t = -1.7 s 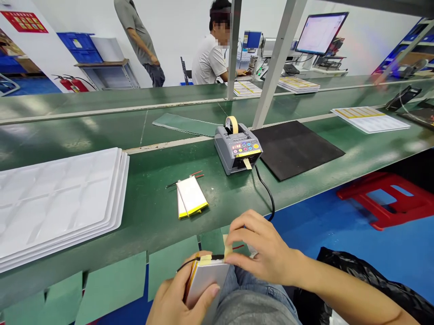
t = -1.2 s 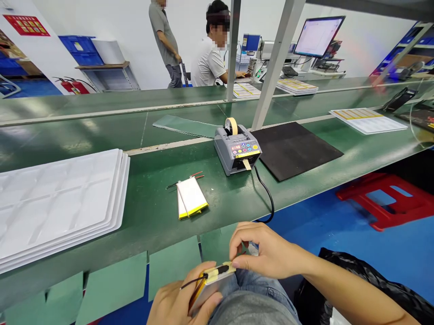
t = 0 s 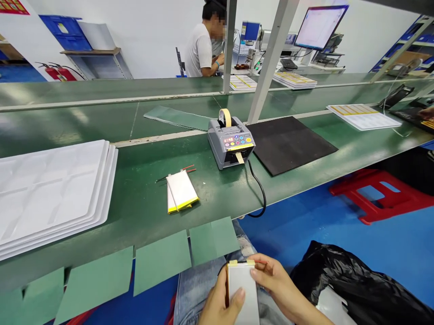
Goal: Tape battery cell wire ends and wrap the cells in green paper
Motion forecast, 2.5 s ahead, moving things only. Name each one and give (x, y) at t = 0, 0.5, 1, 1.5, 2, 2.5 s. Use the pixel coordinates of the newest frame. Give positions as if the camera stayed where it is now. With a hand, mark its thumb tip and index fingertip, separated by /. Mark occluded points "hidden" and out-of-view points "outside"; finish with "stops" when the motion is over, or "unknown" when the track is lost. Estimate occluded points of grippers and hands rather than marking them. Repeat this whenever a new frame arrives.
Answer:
silver battery cell with wires: (242, 293) (236, 278) (237, 279) (232, 293) (218, 294) (189, 311)
green paper sheet: (224, 237) (224, 237) (224, 236) (235, 251) (235, 288) (200, 278)
left hand: (242, 284)/(238, 264) (234, 255)/(232, 249) (234, 251)/(233, 258) (230, 273)/(232, 253) (230, 305)/(212, 243) (195, 292)/(212, 267)
right hand: (250, 270)/(246, 264) (243, 235)/(232, 239) (236, 241)/(232, 240) (262, 274)/(251, 236) (222, 272)/(232, 265) (225, 270)/(172, 256)

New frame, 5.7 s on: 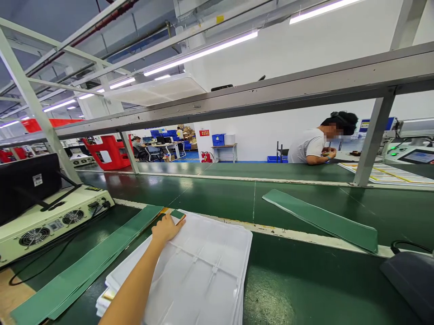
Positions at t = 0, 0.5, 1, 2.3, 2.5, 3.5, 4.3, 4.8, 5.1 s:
left hand: (183, 220)/(171, 217) (180, 219)/(162, 213) outside/(331, 302) unknown

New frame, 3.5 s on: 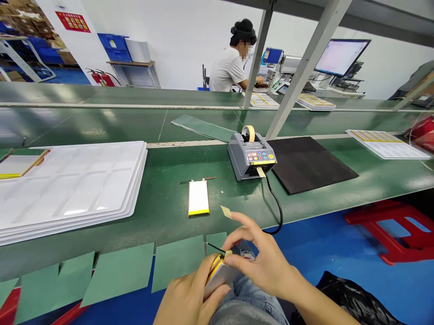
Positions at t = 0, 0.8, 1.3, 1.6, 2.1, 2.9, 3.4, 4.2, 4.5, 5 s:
silver battery cell with wires: (218, 276) (219, 280) (216, 295) (213, 302) (206, 298) (208, 285) (213, 288) (222, 315) (222, 300) (223, 295)
strip of pale yellow tape: (227, 212) (219, 223) (226, 230) (242, 282) (235, 259) (230, 266) (229, 272) (233, 276) hidden hidden
strip of pale yellow tape: (227, 255) (224, 266) (216, 258) (218, 264) (211, 259) (212, 270) (218, 281) (215, 274) hidden hidden
left hand: (220, 284)/(219, 262) (220, 289)/(223, 263) (224, 290)/(219, 262) (225, 302)/(223, 281) (213, 289)/(212, 264) (212, 291)/(210, 262) (213, 297)/(214, 273) (221, 297)/(217, 283) (225, 278)/(219, 270) (225, 273)/(223, 270)
right hand: (229, 257)/(229, 216) (231, 263)/(223, 229) (232, 244)/(229, 235) (241, 284)/(247, 272) (230, 275)/(225, 243) (228, 266)/(232, 264) (228, 277)/(236, 274) (233, 287)/(232, 282) (234, 262)/(226, 266) (235, 252)/(224, 258)

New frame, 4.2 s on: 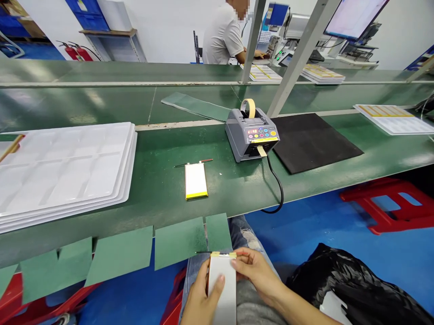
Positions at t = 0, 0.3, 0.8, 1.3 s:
silver battery cell with wires: (222, 289) (223, 276) stops
left hand: (221, 274)/(217, 261) (225, 258)/(220, 250) (225, 253)/(223, 250) (225, 256)/(220, 246)
right hand: (232, 266)/(231, 261) (234, 243)/(226, 246) (234, 234)/(224, 239) (230, 239)/(225, 242)

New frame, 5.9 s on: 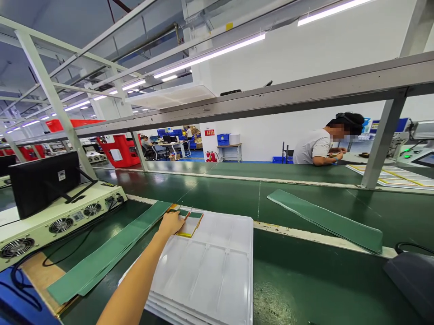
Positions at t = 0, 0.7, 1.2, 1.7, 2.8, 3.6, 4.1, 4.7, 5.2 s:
silver battery cell with wires: (176, 218) (177, 223) (172, 228) (169, 228) (172, 228) (181, 217) stops
silver battery cell with wires: (191, 224) (191, 224) (188, 230) (193, 233) (195, 233) (193, 221) stops
green paper sheet: (180, 212) (180, 215) (171, 219) (174, 214) (177, 215) (185, 210) stops
left hand: (184, 219)/(181, 214) (183, 224)/(178, 217) (167, 240)/(163, 234) (165, 241)/(163, 235) (164, 243)/(162, 237) (164, 242)/(162, 236) (159, 228)/(157, 230) outside/(325, 308) outside/(332, 301)

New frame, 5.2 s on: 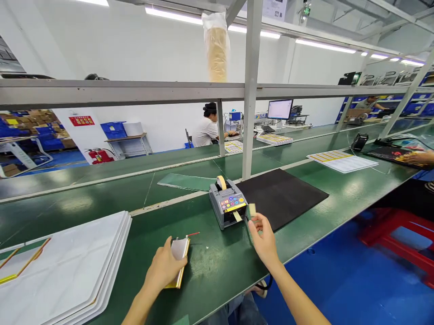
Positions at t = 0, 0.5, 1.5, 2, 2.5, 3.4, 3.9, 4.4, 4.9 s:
silver battery cell with wires: (178, 262) (189, 290) outside outside outside outside outside outside outside
strip of pale yellow tape: (252, 209) (215, 282) (199, 272) outside outside outside outside outside hidden
strip of pale yellow tape: (237, 217) (201, 288) (223, 318) (215, 320) (218, 322) outside outside outside (202, 321)
right hand: (252, 225)/(250, 219) (217, 280)/(208, 260) outside/(202, 276) outside/(244, 317) outside/(236, 318) outside outside outside/(213, 324) outside

